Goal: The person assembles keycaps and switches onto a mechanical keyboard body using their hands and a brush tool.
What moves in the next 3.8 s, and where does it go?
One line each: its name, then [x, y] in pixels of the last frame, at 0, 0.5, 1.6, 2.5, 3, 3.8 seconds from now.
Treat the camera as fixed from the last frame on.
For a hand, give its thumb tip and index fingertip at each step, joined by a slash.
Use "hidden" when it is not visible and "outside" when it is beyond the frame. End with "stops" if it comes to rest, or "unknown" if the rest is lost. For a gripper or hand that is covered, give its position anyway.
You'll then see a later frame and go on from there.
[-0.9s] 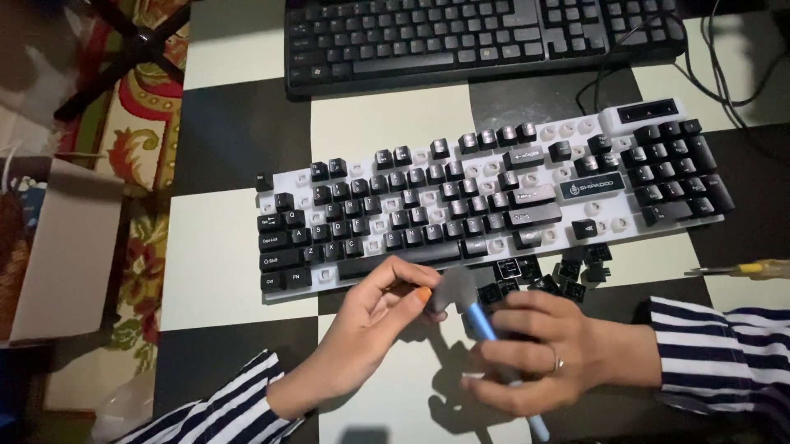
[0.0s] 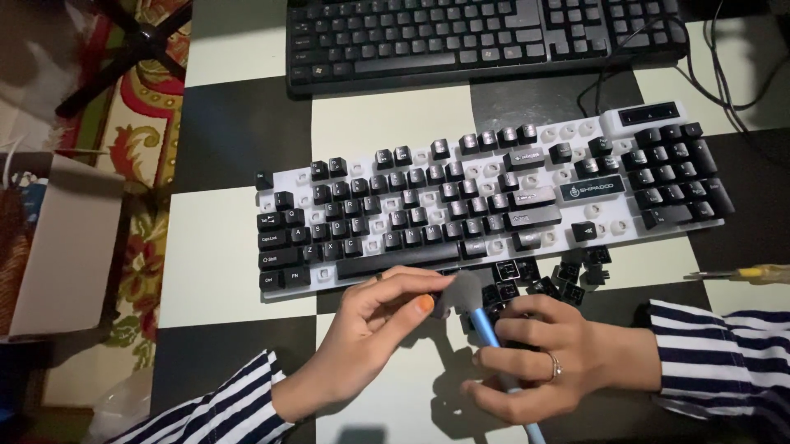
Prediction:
blue-handled brush: [489, 339] [486, 344] [471, 356] [472, 353] [471, 352] [485, 346]
right hand: [480, 374]/[474, 390] [479, 375]/[473, 393] [492, 400]/[475, 403] [487, 399]/[475, 404] [485, 396]/[471, 404] [485, 380]/[474, 397]

